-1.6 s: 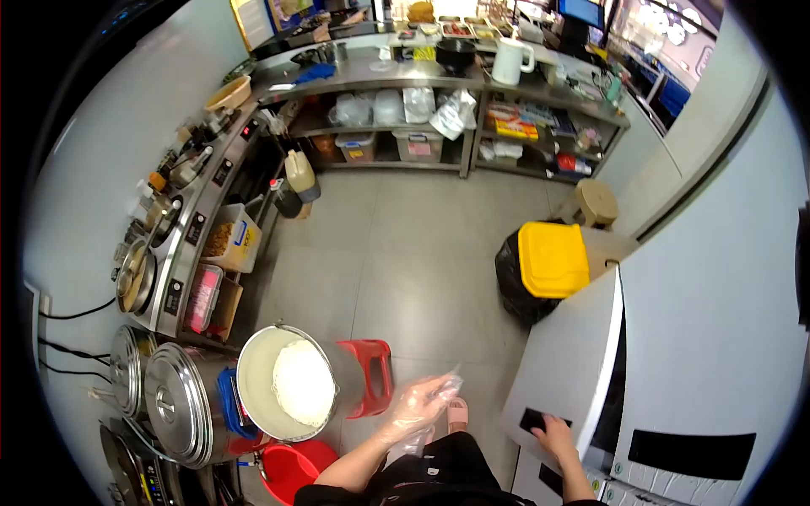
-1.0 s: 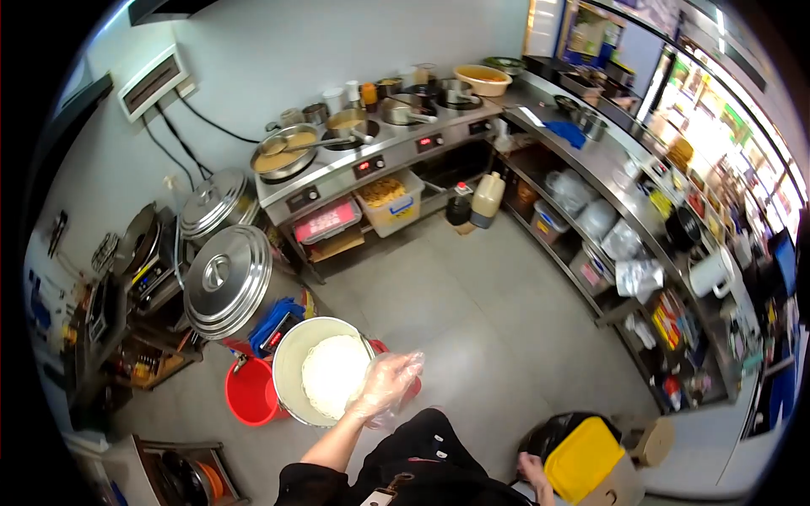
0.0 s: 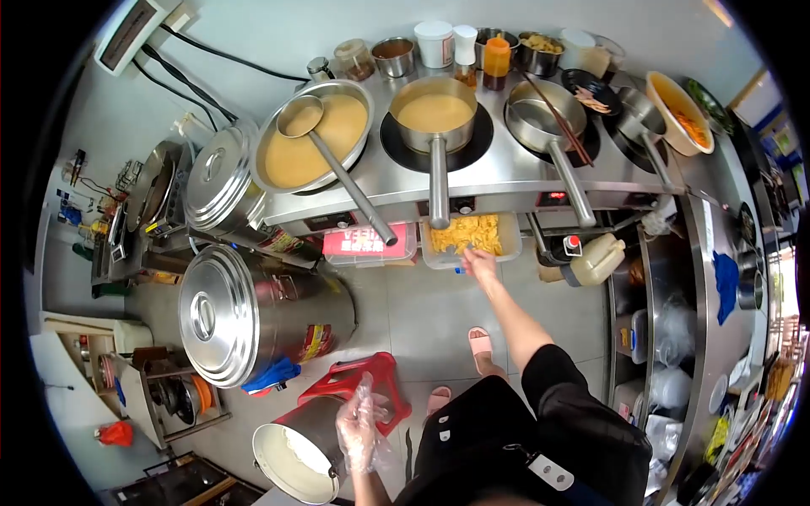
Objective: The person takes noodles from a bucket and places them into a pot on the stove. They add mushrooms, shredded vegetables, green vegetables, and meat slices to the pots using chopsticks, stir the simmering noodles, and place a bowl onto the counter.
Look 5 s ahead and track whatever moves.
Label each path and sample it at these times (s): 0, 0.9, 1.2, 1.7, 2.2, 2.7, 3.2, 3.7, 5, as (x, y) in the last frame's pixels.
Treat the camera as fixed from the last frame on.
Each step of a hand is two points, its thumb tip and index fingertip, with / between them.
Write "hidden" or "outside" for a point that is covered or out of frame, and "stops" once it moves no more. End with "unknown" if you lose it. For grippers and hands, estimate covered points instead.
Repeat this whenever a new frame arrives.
bunch of white noodles: hidden hidden hidden hidden (307, 446) (305, 451) (251, 496) outside (249, 505)
left hand: (370, 398)/(368, 382) (413, 366)/(413, 360) (394, 393)/(392, 391) (283, 485)/(281, 485) (303, 435)/(294, 441) (306, 447)/(300, 446) (249, 504)/(239, 500) outside outside/(243, 493)
right hand: (463, 250)/(465, 258) (434, 214)/(434, 222) (436, 256)/(440, 264) (478, 395)/(481, 386) (436, 410)/(441, 410) (416, 408)/(421, 406) (405, 408)/(408, 402) (316, 447)/(302, 430) (244, 504)/(244, 498)

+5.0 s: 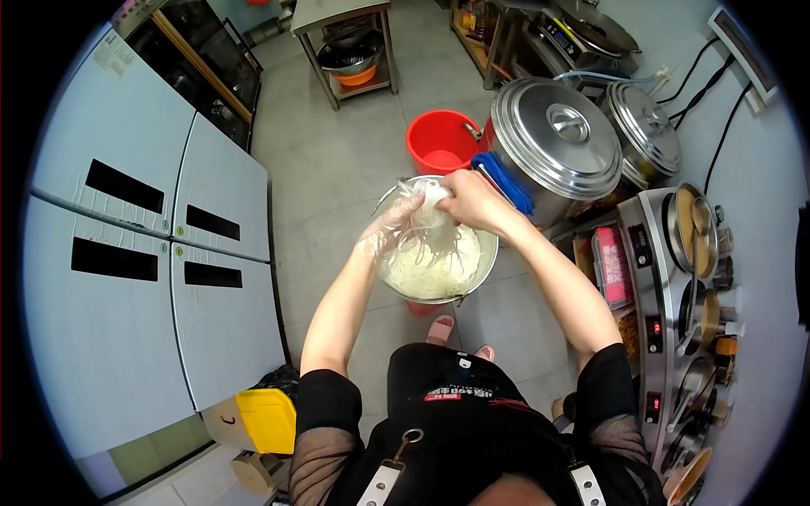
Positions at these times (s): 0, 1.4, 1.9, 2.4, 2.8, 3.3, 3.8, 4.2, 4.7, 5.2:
bunch of white noodles: (432, 209) (424, 246) (433, 203) (429, 77) (433, 134) (437, 114) (414, 30) (409, 77) (435, 82) (410, 145)
left hand: (430, 201)/(439, 194) (425, 246)/(425, 246) (425, 195)/(423, 185) (451, 18)/(428, 14) (442, 99)/(436, 95) (450, 77)/(452, 73) outside outside (450, 6)/(443, 13) (442, 110)/(442, 108)
right hand: (441, 202)/(446, 200) (514, 283)/(514, 282) (536, 298)/(535, 300) (530, 276)/(531, 273) (524, 257)/(524, 254) (519, 248)/(522, 244) (444, 222)/(471, 168) (453, 228)/(477, 173) (402, 228)/(419, 183) (496, 199)/(496, 198)

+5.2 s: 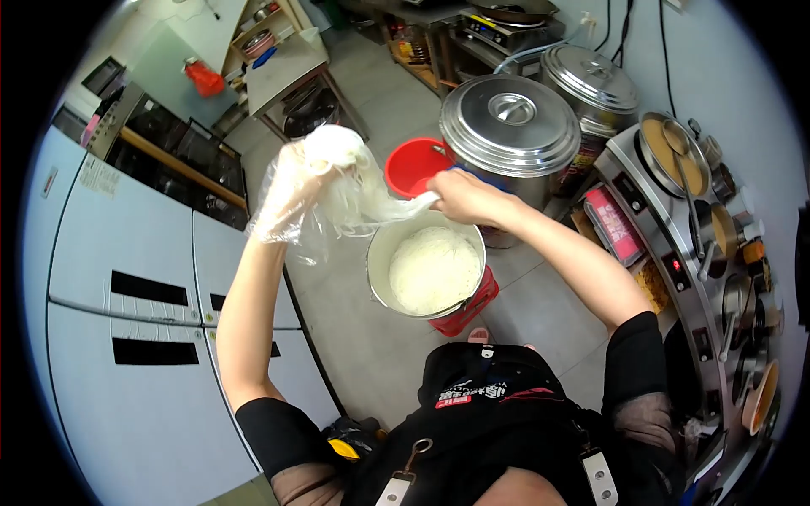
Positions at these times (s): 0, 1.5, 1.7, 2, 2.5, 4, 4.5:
bunch of white noodles: (357, 187) hidden hidden (769, 204) (716, 239) stops

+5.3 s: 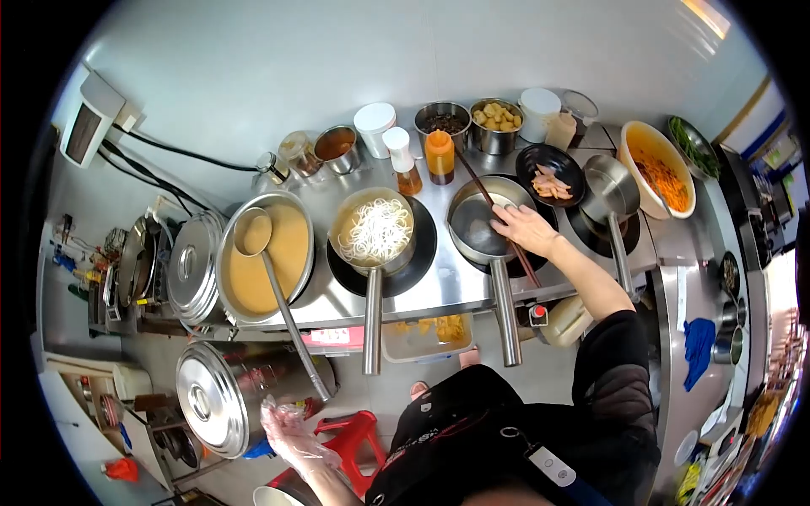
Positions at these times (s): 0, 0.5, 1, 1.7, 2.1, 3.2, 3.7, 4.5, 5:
long brown chopsticks: (497, 215) (473, 230) (432, 218) (604, 190) (559, 125) (595, 152) (504, 122) (530, 117) (550, 100)
clump of dark shredded mushrooms: hidden hidden hidden hidden hidden hidden hidden (443, 91) (431, 57)
left hand: (267, 410)/(269, 403) (267, 375)/(267, 371) (233, 359)/(235, 354) (241, 338)/(242, 328) (292, 310)/(290, 303) (295, 306)/(296, 301) (300, 304)/(300, 299) (306, 295)/(307, 292) (303, 298)/(305, 294)
right hand: (512, 231)/(495, 222) (459, 229)/(454, 224) (407, 216)/(404, 215) (614, 177)/(603, 176) (557, 115)/(557, 114) (571, 128)/(557, 128) (483, 110)/(483, 108) (516, 100)/(512, 98) (556, 87)/(548, 85)

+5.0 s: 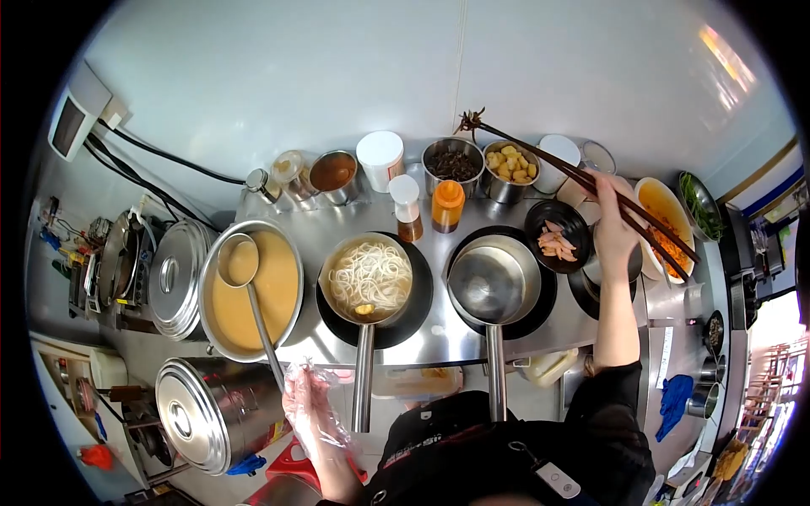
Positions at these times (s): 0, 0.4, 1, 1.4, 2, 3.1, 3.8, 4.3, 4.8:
long brown chopsticks: (586, 182) (541, 291) (422, 306) (428, 300) (387, 304) (440, 282) (434, 296) stops
yellow fried tofu puff: (363, 309) (363, 309) (363, 309) (363, 309) (363, 309) hidden (359, 329) (356, 332) (353, 334)
clump of dark shredded mushrooms: (471, 121) (403, 215) (355, 287) (353, 296) stops
long steel ladle: (259, 323) (259, 323) (259, 331) (250, 336) stops
left hand: (298, 374)/(300, 368) (284, 390)/(285, 380) (290, 391)/(292, 387) (263, 403)/(265, 402) (276, 406)/(277, 399) (283, 418)/(285, 413) (284, 410)/(287, 406) (287, 404)/(291, 401) (284, 401)/(287, 397)
right hand: (604, 182)/(593, 175) (573, 299)/(566, 290) (413, 306)/(413, 301) (419, 301)/(418, 297) (376, 305)/(377, 300) (424, 278)/(424, 278) (419, 290)/(420, 293) (413, 296)/(414, 297) (411, 296)/(412, 297)

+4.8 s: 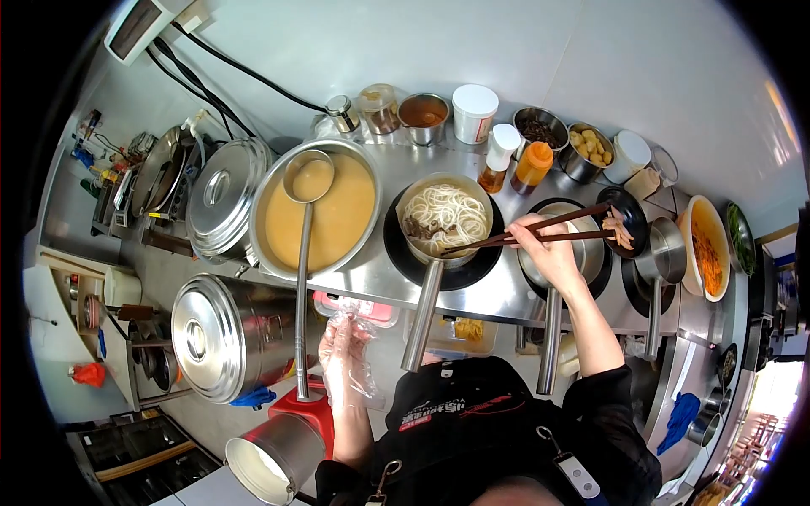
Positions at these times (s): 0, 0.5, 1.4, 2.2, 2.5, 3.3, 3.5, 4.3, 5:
long brown chopsticks: (529, 234) (556, 249) (549, 348) (652, 318) (649, 313) (643, 305) (639, 304) (654, 298) (643, 299)
metal serving tongs: hidden hidden (739, 310) (735, 271) (739, 257) (734, 256) (726, 249) (736, 254) (743, 252)
left hand: (345, 320)/(348, 316) (348, 315)/(352, 310) (501, 320)/(512, 316) (651, 295)/(652, 292) (646, 289)/(650, 288) (638, 280)/(638, 281) (631, 285)/(634, 284) (649, 281)/(650, 281) (632, 280)/(635, 283)
right hand: (513, 228)/(512, 231) (554, 240)/(549, 240) (574, 344)/(560, 341) (711, 283)/(715, 278) (724, 263)/(726, 261) (721, 251)/(718, 252) (724, 254)/(719, 254) (733, 255)/(729, 252) (744, 257)/(740, 256)

